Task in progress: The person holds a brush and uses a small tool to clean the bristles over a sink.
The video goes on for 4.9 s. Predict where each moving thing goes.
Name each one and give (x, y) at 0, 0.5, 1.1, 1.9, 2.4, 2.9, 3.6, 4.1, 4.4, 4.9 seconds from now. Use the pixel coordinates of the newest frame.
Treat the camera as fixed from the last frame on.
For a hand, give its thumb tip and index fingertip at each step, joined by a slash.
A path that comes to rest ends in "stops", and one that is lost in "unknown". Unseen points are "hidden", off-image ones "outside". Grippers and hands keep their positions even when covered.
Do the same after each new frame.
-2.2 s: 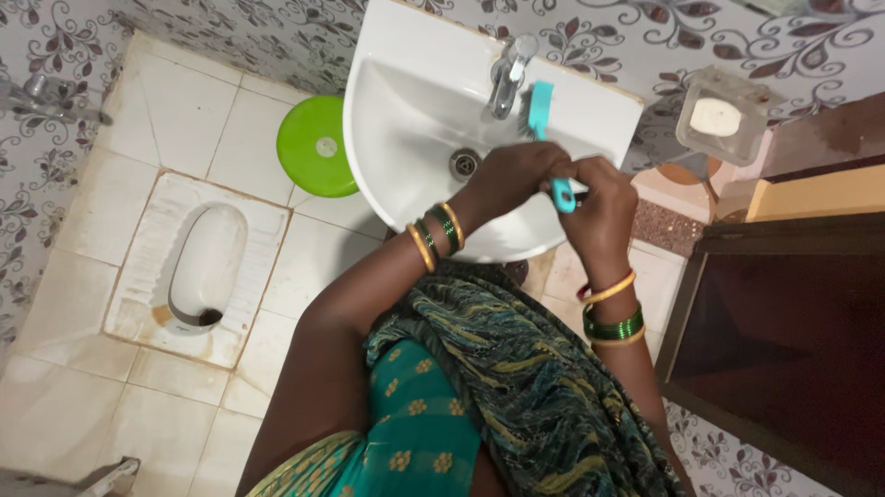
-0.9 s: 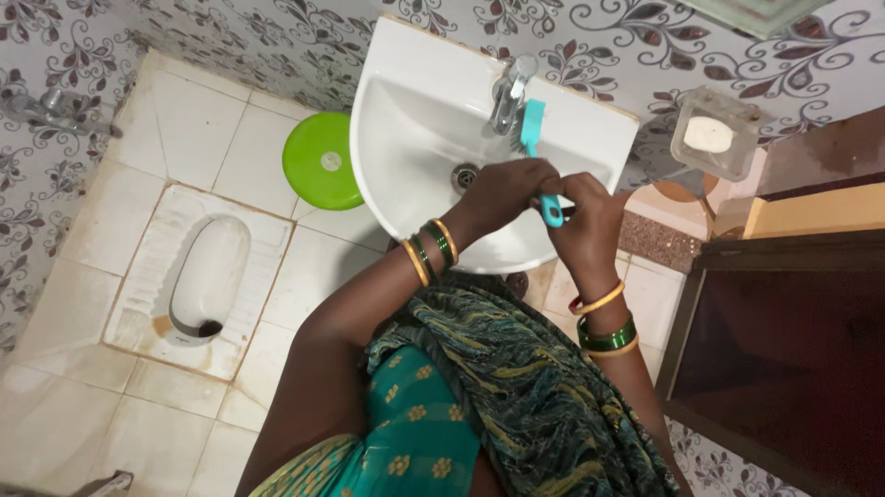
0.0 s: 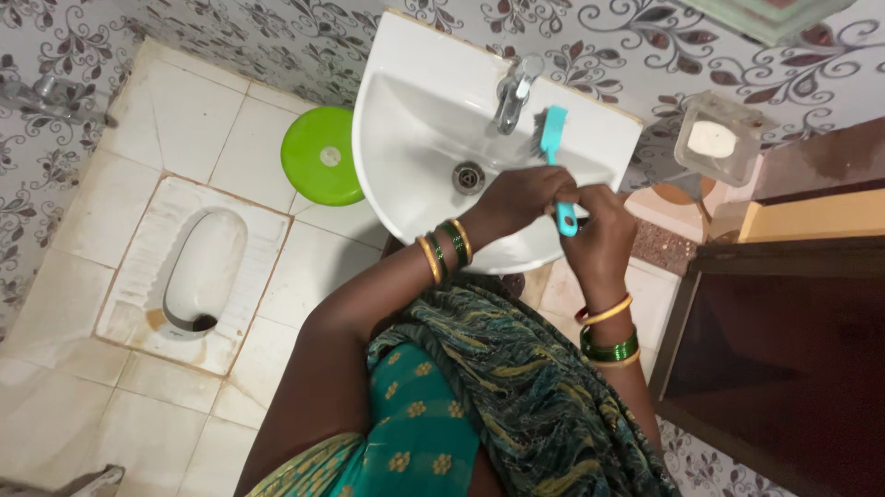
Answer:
turquoise scrub brush: (555, 171) (561, 162) (568, 138) (572, 148) (576, 141) (577, 130) (575, 170) (575, 178) (586, 136) (588, 145)
left hand: (560, 200)/(567, 187) (568, 190)/(570, 184) (578, 165)/(585, 154) (578, 180)/(584, 171) (584, 173)/(594, 162) (591, 161)/(595, 150) (590, 194)/(592, 188) (590, 203)/(591, 196) (597, 169)/(601, 156) (595, 176)/(603, 167)
right hand: (556, 196)/(567, 191) (565, 190)/(573, 185) (570, 167)/(580, 164) (573, 182)/(584, 179) (577, 173)/(592, 171) (576, 163)/(594, 162) (579, 203)/(588, 201) (577, 208)/(591, 206) (586, 171)/(604, 171) (590, 181)/(606, 180)

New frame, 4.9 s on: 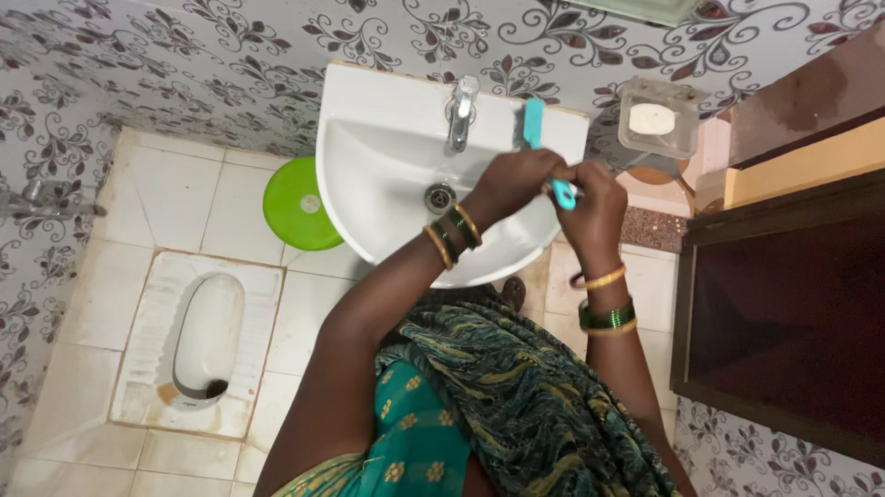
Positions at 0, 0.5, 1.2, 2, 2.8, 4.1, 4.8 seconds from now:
turquoise scrub brush: (539, 155) (544, 165) (542, 155) (535, 172) (531, 180) (522, 154) (507, 173)
left hand: (553, 181)/(558, 171) (561, 193)/(564, 183) (560, 180)/(562, 173) (549, 197)/(555, 187) (547, 203)/(551, 193) (537, 181)/(542, 169) (517, 207)/(521, 192)
right hand: (545, 186)/(559, 182) (549, 196)/(565, 192) (549, 185)/(567, 180) (544, 197)/(559, 193) (539, 210)/(552, 206) (528, 184)/(542, 177) (513, 201)/(524, 194)

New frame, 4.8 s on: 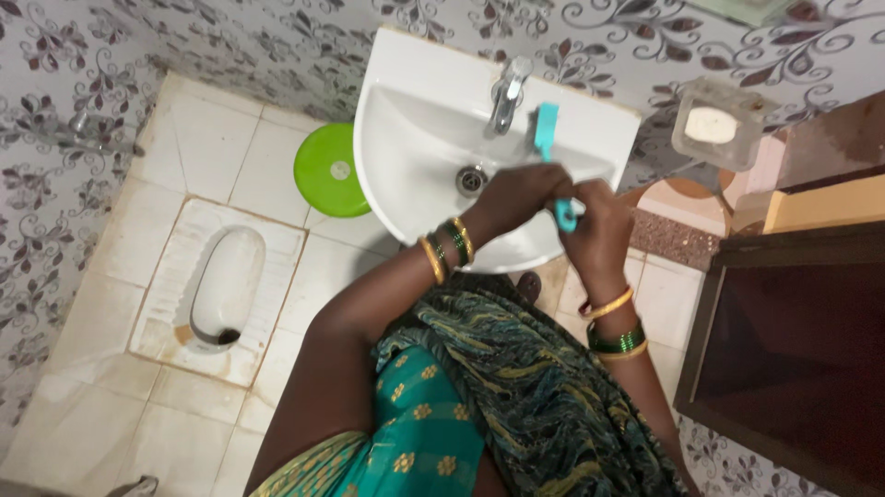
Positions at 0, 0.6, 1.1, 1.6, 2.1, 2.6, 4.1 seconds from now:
turquoise scrub brush: (549, 167) (558, 141) (548, 143) (546, 138) (547, 131) (549, 145) (600, 227)
left hand: (553, 203)/(560, 188) (568, 173)/(576, 162) (560, 171)/(565, 164) (558, 169)/(562, 158) (561, 161)/(565, 151) (569, 172)/(572, 159) (608, 269)/(621, 261)
right hand: (552, 198)/(565, 191) (562, 172)/(578, 169) (554, 176)/(567, 170) (549, 171)/(563, 167) (551, 165)/(564, 162) (556, 176)/(569, 171) (601, 273)/(618, 268)

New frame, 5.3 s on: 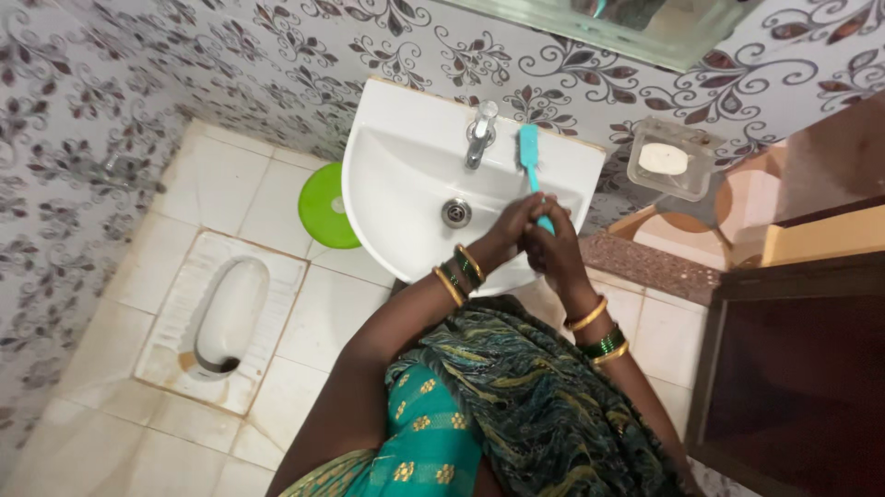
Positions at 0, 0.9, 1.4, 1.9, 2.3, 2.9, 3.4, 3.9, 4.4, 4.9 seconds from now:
turquoise scrub brush: (534, 184) (539, 138) (536, 137) (527, 160) (521, 151) (516, 173) (511, 174) (513, 154) (526, 150) (537, 153)
left hand: (536, 195)/(554, 204) (525, 146)/(528, 157) (525, 150)/(529, 156) (535, 189)/(531, 187) (534, 165)/(534, 182) (533, 187)/(529, 208) (533, 189)/(530, 207) (540, 171)/(534, 195) (546, 169)/(541, 192) (558, 172)/(553, 194)
right hand: (530, 224)/(536, 218) (541, 179)/(544, 170) (535, 185)/(537, 171) (520, 198)/(526, 193) (515, 183)/(524, 180) (504, 211)/(514, 210) (495, 213)/(504, 213) (501, 191)/(506, 196) (513, 183)/(519, 189) (521, 186)/(525, 194)

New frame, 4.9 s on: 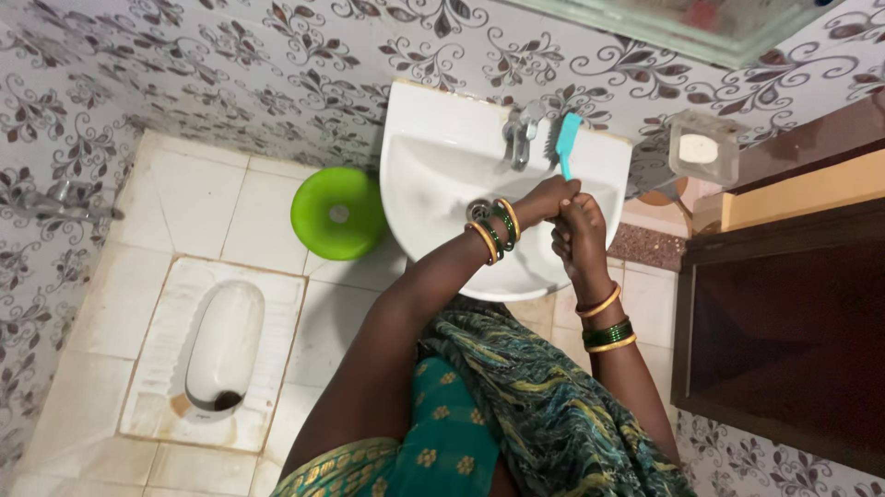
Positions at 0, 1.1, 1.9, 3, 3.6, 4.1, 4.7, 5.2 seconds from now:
turquoise scrub brush: (566, 167) (564, 186) (571, 179) (567, 184) (576, 196) (572, 198) (584, 188) (560, 170)
left hand: (575, 183)/(569, 205) (572, 203)/(563, 225) (583, 198)/(573, 221) (580, 202)/(569, 223) (581, 218)/(578, 226) (577, 212)/(580, 228) (591, 200)/(586, 224) (561, 179)/(564, 196)
right hand: (567, 202)/(570, 210) (562, 224)/(565, 232) (572, 218)/(576, 223) (570, 227)/(570, 225) (578, 240)/(591, 225) (569, 231)/(575, 216) (589, 222)/(590, 195) (578, 204)/(570, 174)

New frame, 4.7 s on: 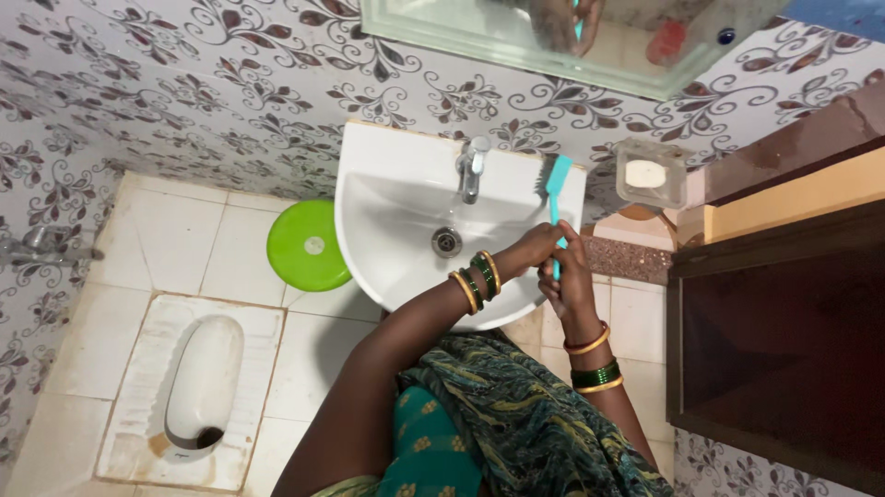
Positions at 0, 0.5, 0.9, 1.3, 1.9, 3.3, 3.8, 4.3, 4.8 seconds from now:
turquoise scrub brush: (555, 215) (529, 200) (567, 216) (522, 194) (537, 196) (612, 225) (536, 203) (589, 229) (551, 219)
left hand: (564, 226)/(562, 250) (533, 207)/(538, 223) (563, 249)/(575, 241) (519, 201)/(522, 216) (538, 202)/(544, 218) (611, 250)/(611, 252) (534, 215)/(539, 228) (591, 243)/(585, 259) (559, 252)/(560, 236)
right hand: (557, 249)/(559, 223) (544, 232)/(537, 203) (569, 244)/(572, 216) (531, 226)/(522, 199) (556, 228)/(549, 197) (626, 262)/(622, 232) (563, 238)/(552, 209) (605, 267)/(599, 237) (568, 258)/(561, 228)

